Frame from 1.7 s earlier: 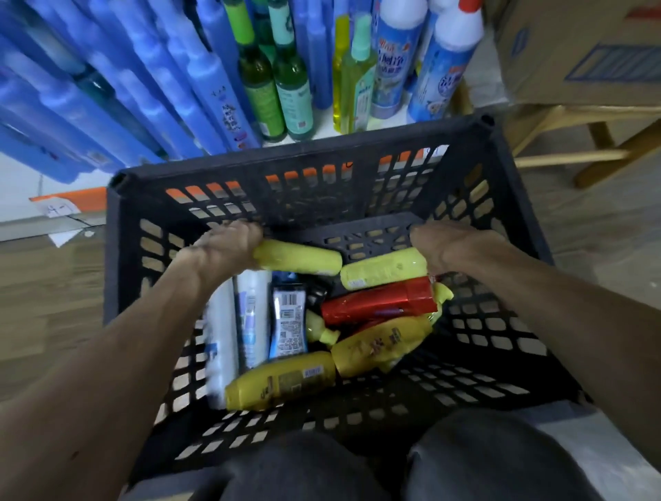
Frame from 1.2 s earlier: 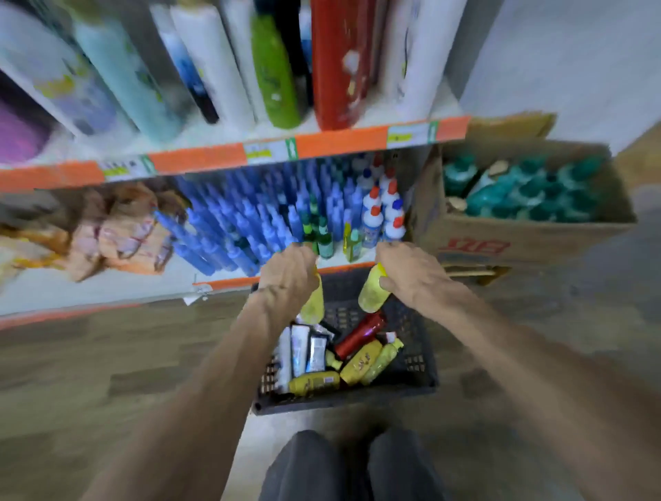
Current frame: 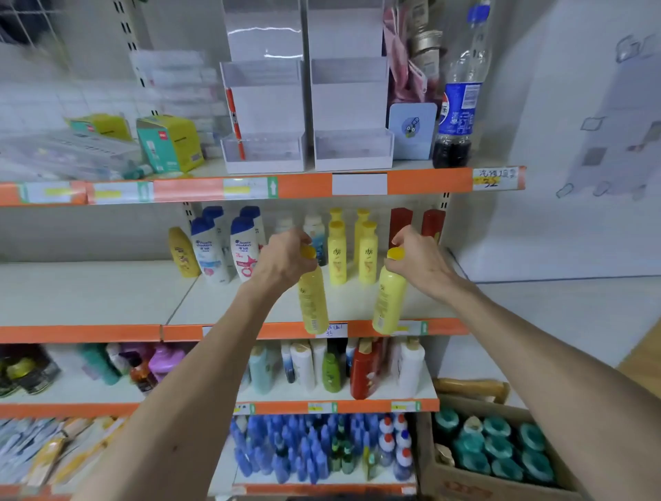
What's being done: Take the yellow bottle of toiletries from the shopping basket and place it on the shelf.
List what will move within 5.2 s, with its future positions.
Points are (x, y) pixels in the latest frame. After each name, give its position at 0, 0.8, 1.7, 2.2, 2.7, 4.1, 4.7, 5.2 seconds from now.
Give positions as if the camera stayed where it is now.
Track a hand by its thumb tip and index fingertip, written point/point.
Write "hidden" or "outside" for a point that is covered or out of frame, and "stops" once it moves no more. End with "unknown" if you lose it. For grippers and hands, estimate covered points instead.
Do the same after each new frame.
pale yellow bottle with round cap: (312, 293) (333, 271) stops
pale yellow bottle with round cap: (389, 292) (376, 269) (375, 274) (377, 274) (376, 271) stops
left hand: (314, 262)/(307, 238) (335, 249)/(331, 236) (348, 267)/(334, 254) (350, 264)/(334, 252) (347, 261)/(338, 248) (347, 269)/(338, 252) (345, 269)/(337, 254) (338, 297)/(308, 270)
right hand: (385, 257)/(398, 240) (370, 241)/(379, 231) (370, 270)/(373, 251) (369, 271)/(379, 253) (367, 269)/(376, 252) (364, 270)/(372, 251) (367, 271)/(375, 252) (389, 290)/(404, 277)

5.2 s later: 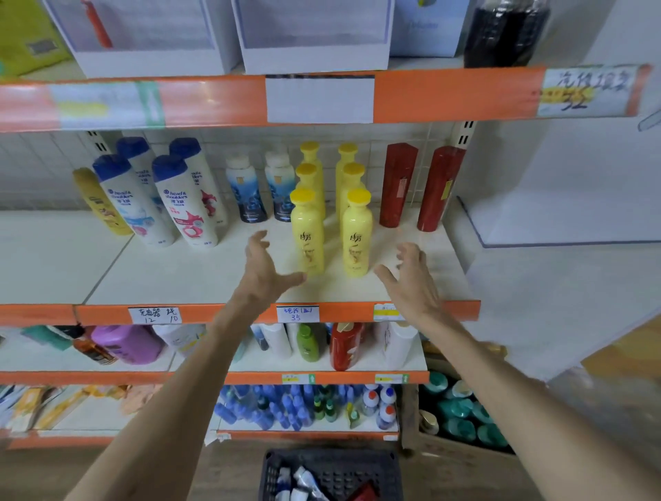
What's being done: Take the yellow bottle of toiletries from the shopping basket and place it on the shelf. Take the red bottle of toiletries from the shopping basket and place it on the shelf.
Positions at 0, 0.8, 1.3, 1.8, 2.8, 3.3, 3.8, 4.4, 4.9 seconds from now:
golden yellow oval bottle: hidden hidden outside outside outside outside (316, 496) outside outside
left hand: (305, 276)/(265, 236) (301, 425)/(302, 390) outside/(327, 442) outside/(324, 496) unknown
right hand: (375, 269)/(398, 248) (351, 423)/(360, 402) (360, 477)/(370, 437) outside/(372, 493) unknown

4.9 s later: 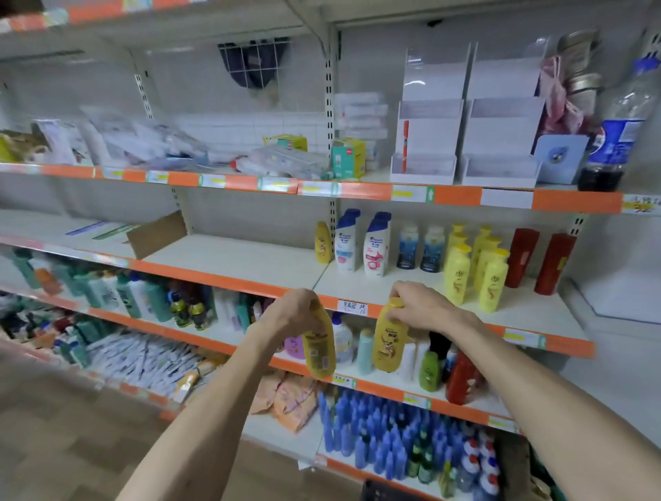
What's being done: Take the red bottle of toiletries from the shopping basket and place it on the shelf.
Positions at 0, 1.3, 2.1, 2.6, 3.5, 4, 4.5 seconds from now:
golden yellow oval bottle: (318, 340) (292, 261) (297, 258) (297, 259) (299, 259) stops
golden yellow oval bottle: (390, 336) (319, 250) (312, 244) stops
left hand: (322, 326)/(316, 312) (294, 254)/(294, 245) (301, 252)/(302, 246) (298, 247)/(300, 242) (300, 255)/(306, 246) (304, 256)/(309, 245) (300, 254)/(301, 246)
right hand: (387, 314)/(392, 301) (323, 242)/(327, 236) (313, 236)/(317, 232) (311, 238)/(316, 234) (313, 236)/(319, 233) (309, 239)/(313, 233) (313, 230)/(322, 228)

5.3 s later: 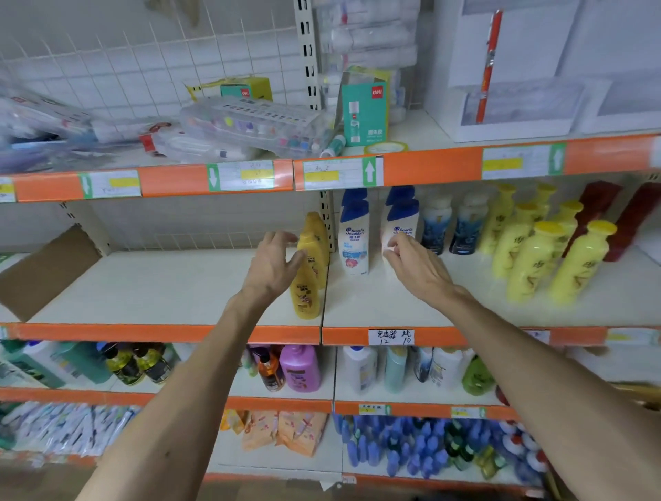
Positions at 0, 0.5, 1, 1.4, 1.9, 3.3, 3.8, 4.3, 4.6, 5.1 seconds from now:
left hand: (303, 249)/(295, 238) (379, 397)/(375, 348) (530, 467)/(495, 381) outside/(641, 406) outside outside outside outside outside outside
right hand: (389, 248)/(392, 246) (456, 370)/(465, 355) (625, 468)/(629, 392) outside outside outside outside outside outside outside

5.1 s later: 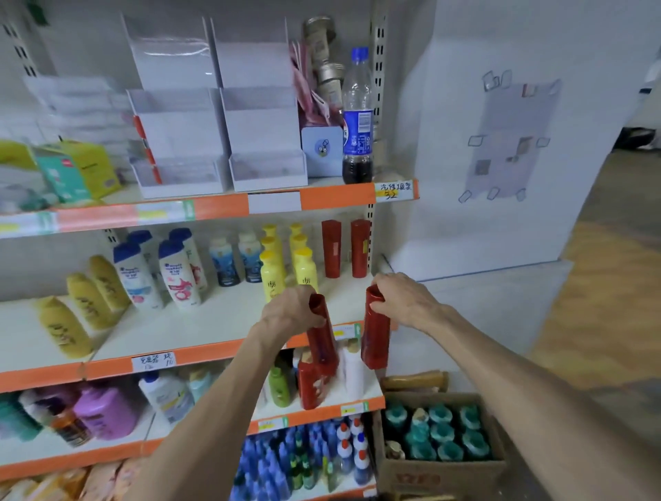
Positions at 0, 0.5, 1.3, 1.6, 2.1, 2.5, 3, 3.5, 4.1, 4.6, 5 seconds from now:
red bottle: (321, 335) (334, 296) (350, 270) (347, 271) (345, 271) (349, 271) (364, 255) (352, 262) (338, 257) stops
red bottle: (375, 327) (379, 296) (376, 259) (378, 261) (368, 269) (369, 266) (401, 249) (408, 251) (374, 249) stops
left hand: (323, 321)/(313, 308) (335, 284)/(334, 269) (352, 259)/(349, 249) (355, 273)/(342, 260) (361, 293)/(354, 280) (358, 288)/(350, 281) (362, 253)/(353, 248) (358, 246)/(344, 235) (342, 242)/(331, 230) stops
right hand: (373, 301)/(376, 290) (376, 273)/(379, 265) (367, 246)/(366, 239) (370, 263)/(372, 248) (364, 295)/(365, 285) (377, 289)/(378, 280) (421, 269)/(418, 258) (402, 245)/(400, 235) (365, 239)/(363, 230) stops

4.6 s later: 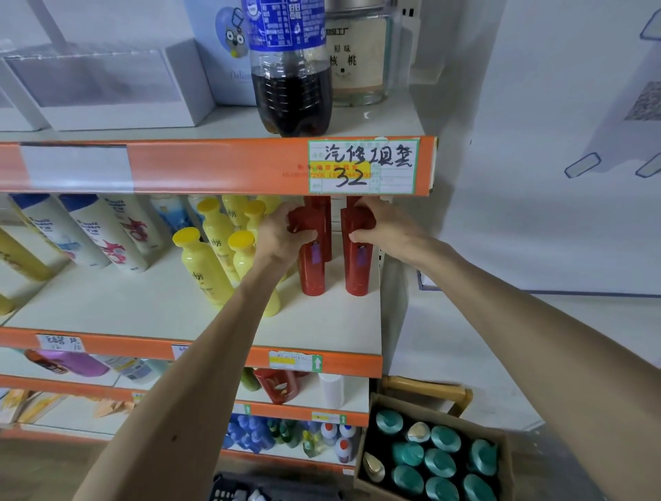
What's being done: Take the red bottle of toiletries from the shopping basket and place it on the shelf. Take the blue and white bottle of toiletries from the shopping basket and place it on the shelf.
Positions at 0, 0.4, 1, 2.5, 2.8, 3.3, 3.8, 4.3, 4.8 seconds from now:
left hand: (313, 233)/(302, 208) (318, 234)/(306, 207) (302, 236)/(297, 204) outside outside outside outside outside outside
right hand: (352, 233)/(353, 208) (353, 235)/(355, 208) (351, 220)/(353, 193) outside outside outside outside outside outside

